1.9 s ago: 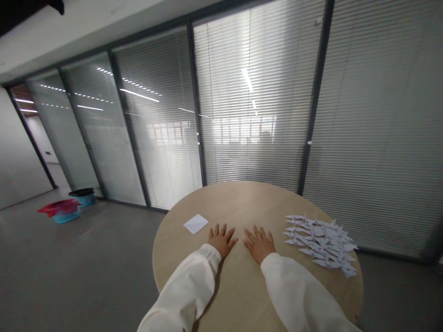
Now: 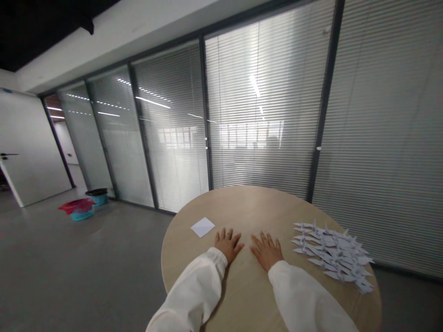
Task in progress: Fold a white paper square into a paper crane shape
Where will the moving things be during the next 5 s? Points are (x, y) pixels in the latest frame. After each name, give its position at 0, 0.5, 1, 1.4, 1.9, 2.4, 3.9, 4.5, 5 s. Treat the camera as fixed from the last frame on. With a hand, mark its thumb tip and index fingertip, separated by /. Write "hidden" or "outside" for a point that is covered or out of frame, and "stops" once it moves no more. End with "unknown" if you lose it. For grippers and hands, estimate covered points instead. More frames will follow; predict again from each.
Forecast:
white paper square: (203, 227) (201, 225) (204, 225) (207, 226) (207, 226) (236, 226) (245, 237) (252, 242) (253, 243)
left hand: (242, 244)/(240, 234) (215, 229)/(215, 225) unknown
right hand: (252, 247)/(253, 235) (263, 240)/(257, 235) (262, 239)/(257, 235) (262, 239)/(256, 234) (262, 239)/(257, 233) (260, 234)/(260, 225) (251, 246)/(250, 246) (256, 240)/(260, 239) (255, 241)/(256, 239)

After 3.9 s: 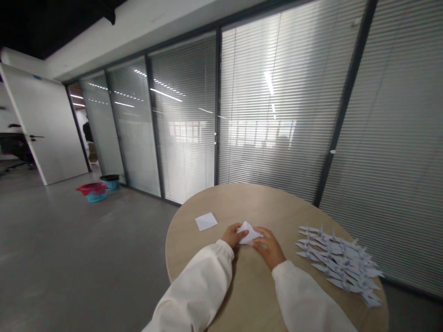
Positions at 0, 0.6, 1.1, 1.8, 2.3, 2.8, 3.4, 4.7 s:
white paper square: (248, 233) (255, 240) (256, 241) (256, 242) (256, 242) (253, 239) (253, 239) (254, 235)
left hand: (249, 233)/(247, 230) (259, 247)/(258, 243) (259, 247)/(259, 246) (259, 246)/(258, 247) (256, 243)/(252, 240) (253, 235)/(249, 233) (253, 233)/(250, 233) (252, 228)/(250, 236)
right hand: (253, 244)/(252, 244) (258, 238)/(263, 238) (258, 239)/(259, 238) (257, 238)/(258, 238) (260, 235)/(259, 236) (258, 237)/(258, 235) (258, 237)/(258, 236) (258, 236)/(259, 238)

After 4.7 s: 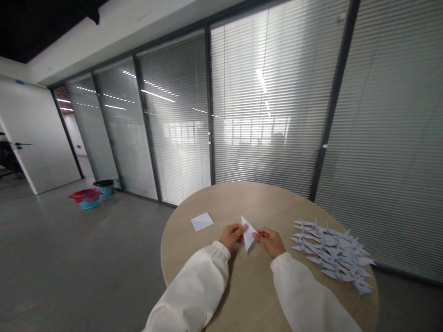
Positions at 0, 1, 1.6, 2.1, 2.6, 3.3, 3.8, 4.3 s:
white paper square: (248, 233) (248, 232) (251, 229) (252, 228) (255, 225) (250, 230) (247, 231) (248, 237)
left hand: (247, 226)/(246, 234) (250, 232)/(252, 242) (252, 236)/(254, 245) (254, 238)/(255, 246) (254, 240)/(254, 247) (250, 231)/(249, 236) (246, 227)/(244, 232) (249, 229)/(252, 234)
right hand: (253, 233)/(255, 236) (254, 232)/(254, 232) (256, 231)/(256, 230) (259, 229)/(259, 228) (261, 228)/(261, 227) (257, 231)/(256, 230) (255, 232)/(253, 235) (250, 238)/(252, 242)

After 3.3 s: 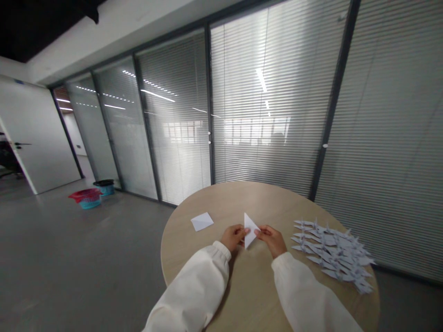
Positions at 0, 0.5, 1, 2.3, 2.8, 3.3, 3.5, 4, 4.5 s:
white paper square: (250, 230) (247, 231) (248, 236) (241, 237) (243, 234) (251, 235) stops
left hand: (251, 231)/(249, 236) (247, 227)/(244, 231) (249, 229)/(252, 233) (246, 233)/(242, 231) (245, 234)/(243, 230) (249, 228)/(254, 235) (254, 237)/(256, 236) (256, 243)/(254, 240) (256, 243)/(254, 241)
right hand: (257, 231)/(256, 230) (255, 231)/(254, 234) (250, 238)/(252, 241) (259, 243)/(246, 231) (250, 246)/(246, 244) (255, 233)/(256, 234) stops

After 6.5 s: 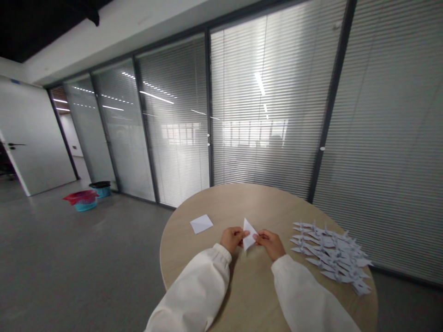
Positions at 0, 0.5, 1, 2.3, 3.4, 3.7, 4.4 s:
white paper square: (249, 234) (251, 231) (253, 229) (253, 228) (247, 237) (247, 238) (244, 245)
left hand: (250, 232)/(247, 239) (252, 233)/(251, 244) (252, 235)/(252, 244) (251, 233)/(248, 240) (248, 229)/(245, 238) (247, 229)/(244, 237) (243, 225)/(242, 233)
right hand: (255, 235)/(255, 237) (257, 234)/(256, 234) (259, 231)/(258, 231) (259, 230)/(258, 231) (253, 238)/(252, 240) (252, 240)/(251, 242) (249, 245)/(250, 246)

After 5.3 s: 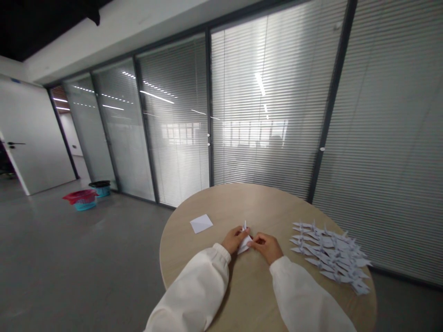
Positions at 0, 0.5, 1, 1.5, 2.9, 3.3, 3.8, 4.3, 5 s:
white paper square: (245, 240) (250, 239) (243, 233) (245, 230) (250, 235) (251, 235) (252, 238) (252, 238) (255, 236)
right hand: (249, 242)/(253, 245) (261, 229)/(261, 234) (258, 239)/(248, 234) (251, 239)/(251, 236) (256, 233)/(257, 230) (257, 233)/(257, 230) (254, 235)/(254, 235) (256, 234)/(255, 235) (258, 232)/(257, 233)

